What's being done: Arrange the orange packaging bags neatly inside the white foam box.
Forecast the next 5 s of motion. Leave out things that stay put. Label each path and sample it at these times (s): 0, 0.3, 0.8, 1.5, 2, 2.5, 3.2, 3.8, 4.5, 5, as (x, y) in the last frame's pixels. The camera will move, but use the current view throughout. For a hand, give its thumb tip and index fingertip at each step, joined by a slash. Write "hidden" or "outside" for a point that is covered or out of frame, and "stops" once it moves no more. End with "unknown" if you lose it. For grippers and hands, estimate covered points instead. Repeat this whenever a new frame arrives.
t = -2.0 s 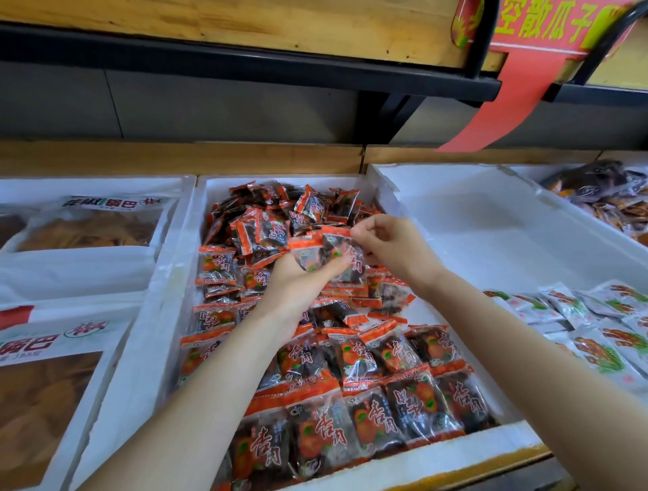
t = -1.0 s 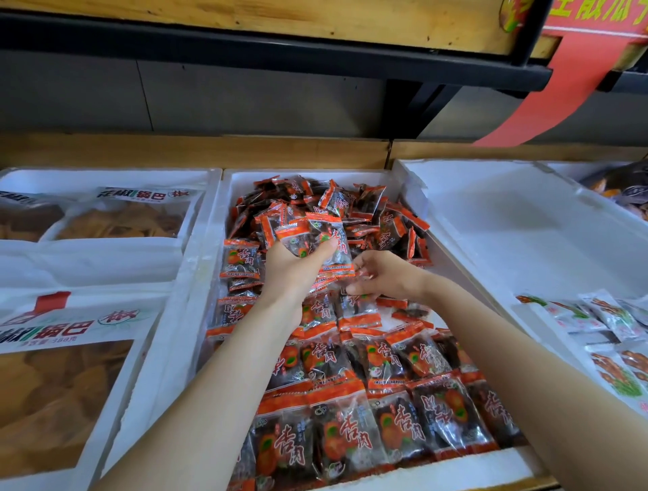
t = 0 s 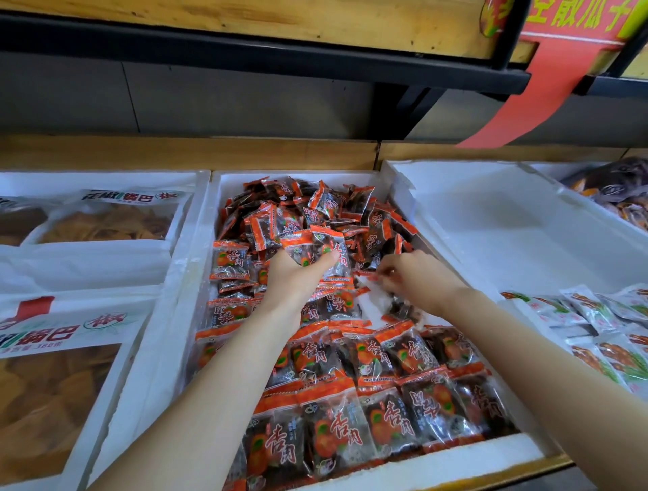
bunch of orange snack packets: (315, 253) (318, 264) (321, 256) (328, 254) (301, 249) (299, 276) (278, 302) (183, 305) (150, 320) (240, 334)
orange snack packet: (380, 280) (377, 252) (350, 265) (346, 255) (321, 250) (322, 282) (297, 301) (213, 300) (179, 313) (256, 339)
orange snack packet: hidden hidden hidden (407, 290) (410, 250) (390, 267) (358, 304) (307, 354) (212, 439) (232, 449)
left hand: (336, 248)/(320, 250) (334, 252)/(327, 261) (365, 252)/(351, 254) (352, 240)/(341, 241) (341, 228)/(312, 233) (327, 262)/(300, 257) (324, 301)/(312, 283) (211, 292)/(202, 268) (173, 307)/(168, 281) (267, 328)/(260, 295)
right hand: (379, 273)/(378, 272) (391, 224)/(392, 231) (377, 260)/(372, 245) (405, 284)/(412, 278) (418, 221)/(421, 226) (391, 241)/(379, 254) (340, 310)/(366, 257) (301, 342)/(313, 355) (201, 410)/(221, 373) (279, 327)/(276, 312)

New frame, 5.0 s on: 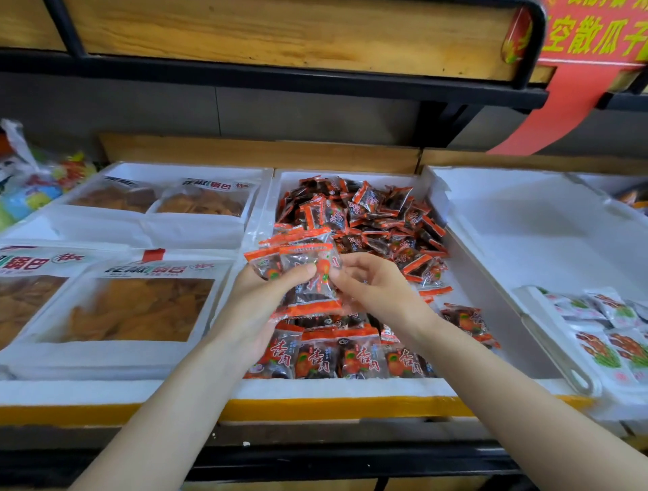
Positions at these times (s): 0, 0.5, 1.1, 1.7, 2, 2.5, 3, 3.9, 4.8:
bunch of orange snack packets: (299, 273) (344, 261) (344, 229) (340, 238) (347, 244) (356, 240) (350, 250) (352, 244) (357, 235)
orange snack packet: (309, 278) (344, 272) (344, 235) hidden hidden hidden hidden hidden hidden
orange snack packet: hidden hidden (404, 252) (368, 234) (362, 241) (371, 240) (363, 248) hidden hidden
orange snack packet: hidden hidden hidden hidden hidden (420, 269) (420, 244) (380, 236) (368, 227)
left hand: (319, 266)/(314, 251) (368, 253)/(363, 244) (367, 220)/(357, 218) (360, 216)/(345, 221) (373, 227)/(363, 225) (386, 230)/(364, 222) (378, 236)/(353, 233) (376, 232)/(365, 223) (389, 220)/(359, 219)
right hand: (326, 271)/(323, 265) (407, 248)/(399, 236) (405, 256)/(413, 242) (373, 227)/(374, 232) (367, 239)/(369, 238) (412, 275)/(421, 255) (419, 248)/(421, 238) (384, 230)/(381, 231) (431, 248)/(435, 251)

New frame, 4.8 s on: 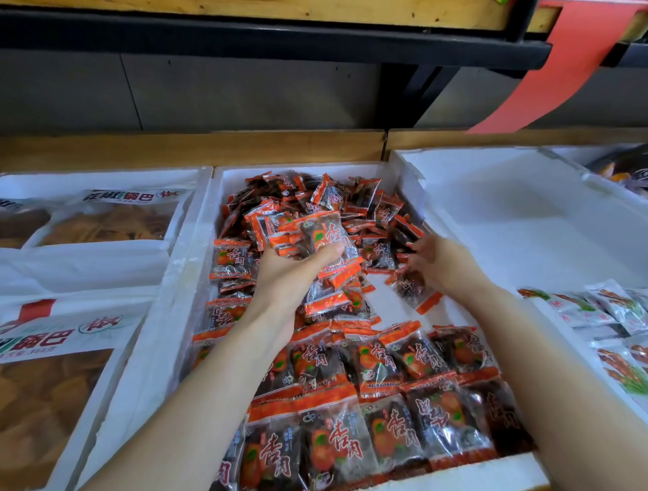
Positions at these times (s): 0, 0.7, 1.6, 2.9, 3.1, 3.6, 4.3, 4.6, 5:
bunch of orange snack packets: (317, 255) (312, 256) (320, 267) (317, 265) (320, 267) (320, 270) (257, 248) (178, 249) (111, 278)
orange snack packet: (330, 243) (324, 242) (332, 252) (319, 258) (323, 261) (328, 267) (267, 254) (192, 255) (127, 287)
orange snack packet: (415, 288) (388, 300) (387, 305) (387, 305) (387, 305) (387, 305) (387, 305) hidden hidden
orange snack packet: hidden hidden (350, 254) (422, 295) (421, 303) hidden hidden hidden hidden
orange snack packet: hidden hidden hidden hidden hidden (353, 251) (359, 243) (273, 279) (231, 296)
left hand: (356, 237)/(319, 230) (337, 241)/(314, 232) (360, 250)/(331, 236) (338, 243)/(321, 236) (343, 249)/(326, 240) (348, 252)/(335, 244) (278, 236)/(272, 228) (209, 230)/(205, 221) (141, 260)/(137, 248)
right hand: (411, 254)/(415, 256) (384, 298)/(396, 297) (355, 236)/(345, 248) (408, 306)/(412, 289) (396, 285)/(410, 274) (353, 258)/(347, 264) (358, 247)/(356, 255) (281, 275)/(293, 281) (229, 301)/(252, 273)

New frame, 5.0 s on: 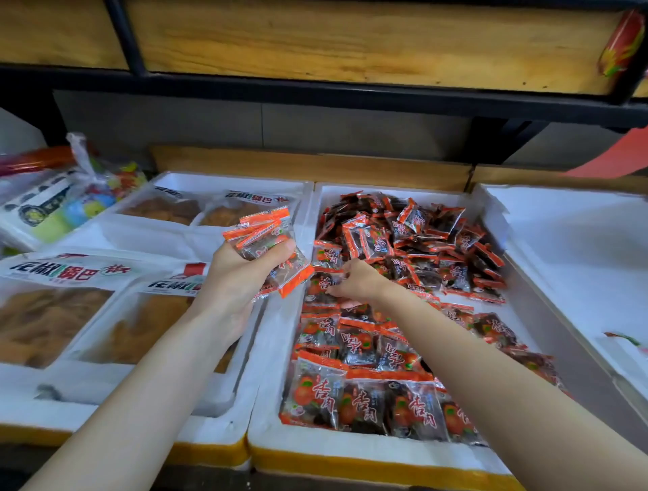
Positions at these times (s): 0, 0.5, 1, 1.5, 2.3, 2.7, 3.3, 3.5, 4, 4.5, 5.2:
bunch of orange snack packets: (269, 251) (303, 266) (315, 271) (310, 284) (334, 299) (339, 305) (363, 335) (356, 336) (384, 345) (402, 341) (392, 349)
orange snack packet: (277, 259) (309, 272) (322, 279) (317, 292) hidden hidden hidden hidden hidden hidden hidden
orange snack packet: hidden (397, 352) (382, 316) (358, 335) (361, 347) hidden hidden hidden hidden hidden hidden
orange snack packet: hidden hidden hidden hidden (390, 286) (398, 341) hidden hidden hidden hidden hidden
orange snack packet: hidden hidden hidden hidden hidden hidden (407, 332) (421, 315) (428, 340) (468, 376) (457, 412)
left hand: (291, 242)/(286, 233) (324, 259)/(321, 249) (338, 263)/(335, 251) (334, 278)/(331, 265) (342, 275)/(346, 272) (351, 277)/(351, 273) (384, 315)/(384, 309) (375, 312)/(378, 310) (413, 342)/(416, 328) (430, 342)/(424, 324) (399, 332)/(396, 345)
right hand: (324, 289)/(341, 272) (386, 330)/(394, 326) (391, 280)/(391, 292) (352, 304)/(357, 310) (395, 280)/(391, 309) (401, 325)/(405, 330) (393, 310)/(401, 331) (425, 298)/(433, 308) (436, 366)/(424, 339) (453, 367)/(455, 341) (455, 393)/(472, 375)

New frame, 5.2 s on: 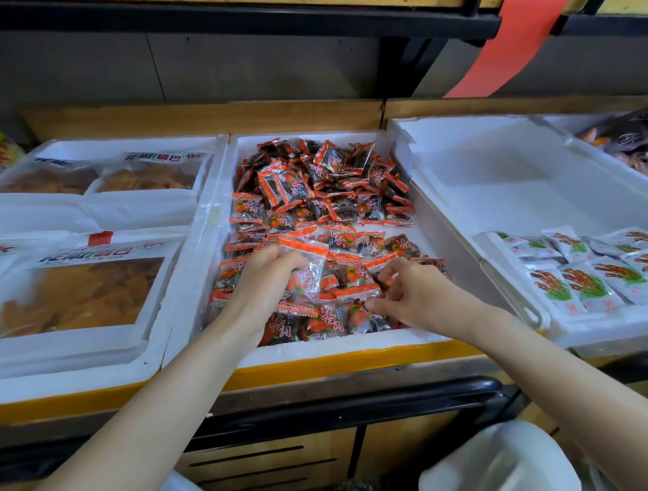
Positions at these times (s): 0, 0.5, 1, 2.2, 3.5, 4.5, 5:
orange snack packet: hidden (374, 252) (458, 290) (455, 314) hidden hidden hidden
bunch of orange snack packets: hidden hidden hidden hidden (284, 182) (277, 185) (270, 185)
orange snack packet: hidden hidden hidden hidden (313, 183) (284, 184) (278, 186)
left hand: (305, 257)/(304, 270) (385, 243)/(376, 223) (412, 319)/(418, 290) (318, 205)/(319, 181) (293, 172)/(306, 182) (296, 179)/(294, 179) (292, 179)/(287, 177)
right hand: (360, 300)/(376, 283) (380, 229)/(376, 229) (449, 270)/(451, 267) (344, 218)/(350, 193) (322, 172)/(318, 172) (342, 192)/(339, 167) (337, 176)/(338, 171)

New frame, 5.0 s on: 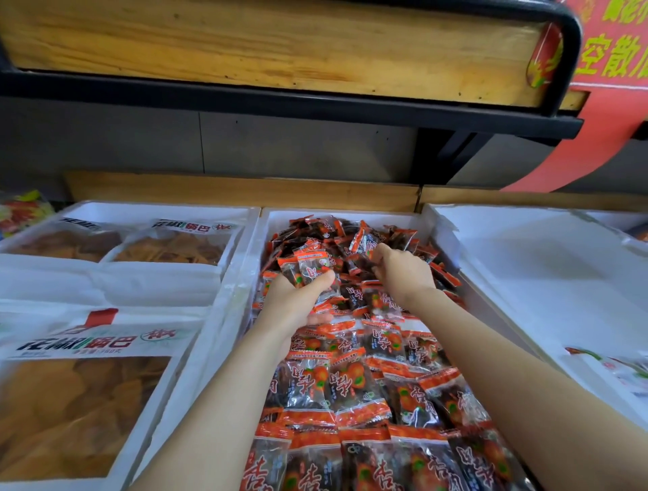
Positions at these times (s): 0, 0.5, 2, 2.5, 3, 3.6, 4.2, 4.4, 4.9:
bunch of orange snack packets: (309, 271) (313, 264) (332, 285) (334, 282) (321, 270) (324, 271) (330, 268) (340, 270) (343, 278)
orange snack packet: (375, 258) (344, 271) (365, 285) (353, 288) (337, 272) (339, 270) (347, 271) (357, 276) (359, 286)
orange snack packet: hidden hidden hidden hidden hidden hidden (395, 276) (408, 280) (407, 343)
left hand: (335, 266)/(330, 263) (335, 248)/(321, 258) (370, 259)/(352, 260) (382, 282)/(354, 266) (360, 264)/(322, 246) (359, 262)/(316, 245) (367, 261)/(312, 236) (375, 267)/(319, 241) (383, 277)/(325, 247)
right hand: (378, 261)/(378, 255) (346, 275)/(348, 280) (369, 270)/(366, 265) (362, 270)/(362, 267) (376, 351)/(366, 315) (369, 309)/(390, 300) (379, 288)/(390, 271) (398, 271)/(410, 263) (409, 329)/(412, 329)

